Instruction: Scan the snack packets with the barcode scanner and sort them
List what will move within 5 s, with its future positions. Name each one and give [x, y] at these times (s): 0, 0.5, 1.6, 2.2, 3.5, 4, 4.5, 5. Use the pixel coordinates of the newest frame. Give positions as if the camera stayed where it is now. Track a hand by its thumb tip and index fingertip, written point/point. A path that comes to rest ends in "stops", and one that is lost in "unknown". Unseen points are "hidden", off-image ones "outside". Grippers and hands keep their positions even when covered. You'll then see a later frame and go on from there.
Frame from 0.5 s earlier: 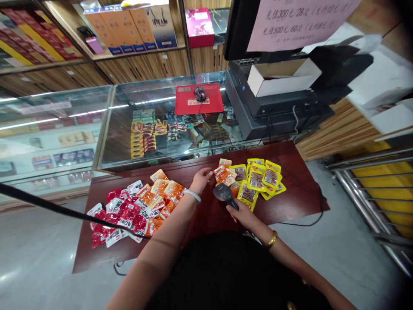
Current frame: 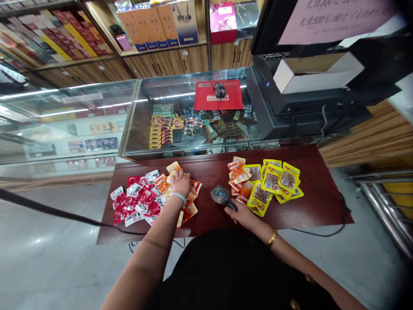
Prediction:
orange snack packet: [179, 178] [213, 176] [246, 172] stops
orange snack packet: hidden hidden [183, 182] [195, 182] [226, 160] stops
orange snack packet: hidden hidden [198, 208] [198, 208] [198, 208] [198, 202] [214, 186] [225, 174]
left hand: [188, 183]/[189, 178] [211, 172]/[207, 174] [184, 189]/[186, 178] [193, 178]/[191, 178] [207, 188]/[208, 181] [195, 205]/[194, 197] [210, 191]/[207, 185] [219, 186]/[219, 180]
right hand: [225, 209]/[225, 206] [227, 207]/[227, 203] [222, 209]/[221, 205] [224, 203]/[225, 202] [230, 203]/[230, 202] [225, 211]/[225, 209] [229, 205]/[229, 202] [232, 205]/[232, 202]

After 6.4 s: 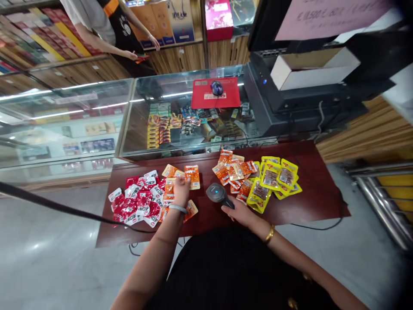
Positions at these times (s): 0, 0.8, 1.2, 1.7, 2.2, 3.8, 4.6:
handheld barcode scanner: [217, 194] [227, 190] [222, 191] [226, 189] [235, 183] [232, 184] [233, 186]
orange snack packet: [192, 177] [243, 156] stops
orange snack packet: [169, 189] [169, 189] [166, 188] [207, 182] [224, 175] hidden hidden
orange snack packet: [171, 172] [171, 172] [171, 172] [171, 172] [171, 172] [171, 172] [211, 173]
left hand: [190, 178]/[185, 179] [195, 177]/[190, 174] [175, 189]/[164, 189] [208, 183]/[202, 180] [224, 181]/[221, 175] [199, 173]/[199, 168] [209, 170]/[207, 169]
right hand: [222, 207]/[221, 201] [229, 203]/[230, 202] [224, 204]/[224, 200] [228, 200]/[228, 197] [236, 195]/[237, 196] stops

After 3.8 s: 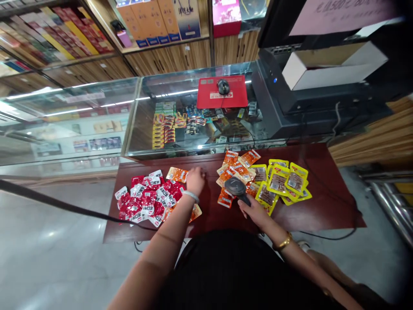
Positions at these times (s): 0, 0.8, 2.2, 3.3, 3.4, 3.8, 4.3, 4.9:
handheld barcode scanner: [237, 188] [238, 190] [215, 204] [239, 194] [240, 194] [218, 204] [196, 216] [213, 207]
orange snack packet: [177, 175] [216, 176] hidden hidden hidden hidden hidden hidden
orange snack packet: [193, 212] [193, 212] [191, 213] [233, 180] [233, 182] [234, 190] hidden hidden
orange snack packet: hidden hidden hidden [171, 220] [171, 220] [171, 220] [171, 225] [195, 193]
left hand: [203, 175]/[203, 170] [214, 172]/[211, 171] [190, 219]/[188, 206] [231, 190]/[230, 181] unknown
right hand: [238, 200]/[238, 200] [239, 202]/[239, 202] [219, 219]/[218, 213] [240, 208]/[240, 205] [241, 208]/[241, 205] [222, 219]/[221, 212] [201, 230]/[202, 222] [218, 223]/[216, 212]

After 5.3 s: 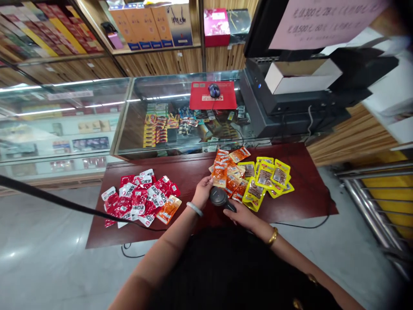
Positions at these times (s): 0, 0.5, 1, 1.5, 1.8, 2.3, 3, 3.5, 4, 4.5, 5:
handheld barcode scanner: [220, 197] [209, 203] [207, 202] [223, 190] [220, 189] [200, 192] [206, 182] [208, 182] [197, 194] [196, 190] [196, 187]
orange snack packet: [219, 176] [225, 163] hidden hidden hidden hidden hidden hidden hidden hidden hidden
orange snack packet: [169, 209] [172, 205] [188, 201] [213, 184] [216, 176] hidden hidden hidden hidden hidden hidden
red and white snack packet: hidden hidden hidden hidden hidden [143, 184] [193, 178] [201, 169] [200, 165] stops
red and white snack packet: hidden hidden hidden hidden [171, 193] [171, 193] [171, 193] [171, 193] [169, 195] [181, 187] [190, 177]
left hand: [214, 179]/[215, 179] [179, 209]/[166, 203] [188, 207]/[182, 202] [212, 190]/[209, 182] [209, 184]/[208, 177] [161, 189]/[153, 186] [193, 181]/[189, 179] [200, 176]/[197, 170] [171, 203]/[165, 191] [190, 190]/[185, 185] [187, 184]/[183, 177]
right hand: [223, 211]/[221, 206] [215, 215]/[212, 207] [211, 215]/[209, 207] [225, 203]/[224, 198] [222, 201]/[221, 198] [203, 205]/[207, 204] [208, 196]/[211, 195] [210, 195]/[213, 195] [198, 206]/[203, 207] [196, 204]/[199, 201] [196, 200]/[201, 201]

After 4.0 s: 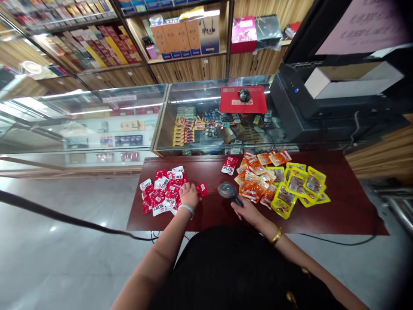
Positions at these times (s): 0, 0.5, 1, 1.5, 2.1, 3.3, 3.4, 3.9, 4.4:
handheld barcode scanner: [229, 191] [228, 188] [229, 185] [220, 190] [229, 191] [209, 196] [207, 198] [211, 197] [219, 194]
red and white snack packet: [201, 190] [216, 183] [231, 174] [231, 174] [231, 174] hidden hidden hidden hidden
red and white snack packet: hidden hidden [185, 190] [184, 189] [212, 181] [222, 176] stops
left hand: [199, 198]/[194, 186] [218, 188]/[213, 182] [216, 181]/[212, 175] [187, 199]/[185, 190] [206, 172]/[204, 176] [182, 202]/[170, 196] [180, 204]/[169, 198] [180, 201]/[173, 193] [180, 202]/[181, 192]
right hand: [231, 203]/[234, 205] [230, 200]/[231, 199] [230, 197]/[233, 198] [223, 201]/[224, 200] [232, 204]/[233, 204] [213, 208]/[213, 202] [211, 210]/[211, 204] [215, 209]/[215, 204] [222, 206]/[221, 201]

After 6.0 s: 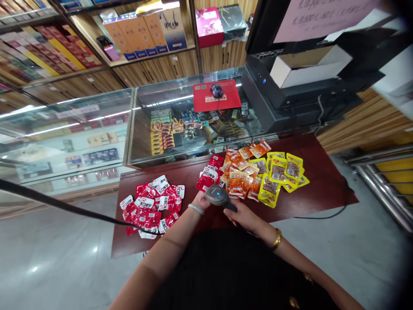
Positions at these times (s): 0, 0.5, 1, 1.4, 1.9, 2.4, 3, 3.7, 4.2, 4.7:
handheld barcode scanner: [218, 196] [227, 193] [220, 196] [207, 200] [210, 195] [217, 191] [215, 191] [216, 194] [217, 193] [208, 197]
red and white snack packet: [206, 189] [213, 183] [210, 186] hidden hidden hidden hidden hidden hidden hidden
red and white snack packet: [168, 221] [168, 221] [168, 221] [169, 222] [187, 201] [203, 181] [205, 184] hidden hidden hidden
red and white snack packet: hidden hidden [176, 193] [176, 193] [176, 193] [176, 193] [176, 192] [200, 180] [204, 176] [201, 179]
left hand: [215, 183]/[217, 183] [216, 176]/[218, 179] [200, 203]/[199, 206] [175, 226]/[169, 217] unknown
right hand: [223, 211]/[221, 205] [231, 207]/[230, 206] [224, 210]/[226, 209] [212, 213]/[214, 210] [214, 209]/[215, 205] [220, 203]/[224, 205] [219, 204]/[224, 205] [220, 207]/[221, 205] [219, 206]/[222, 205] [212, 209]/[214, 207]

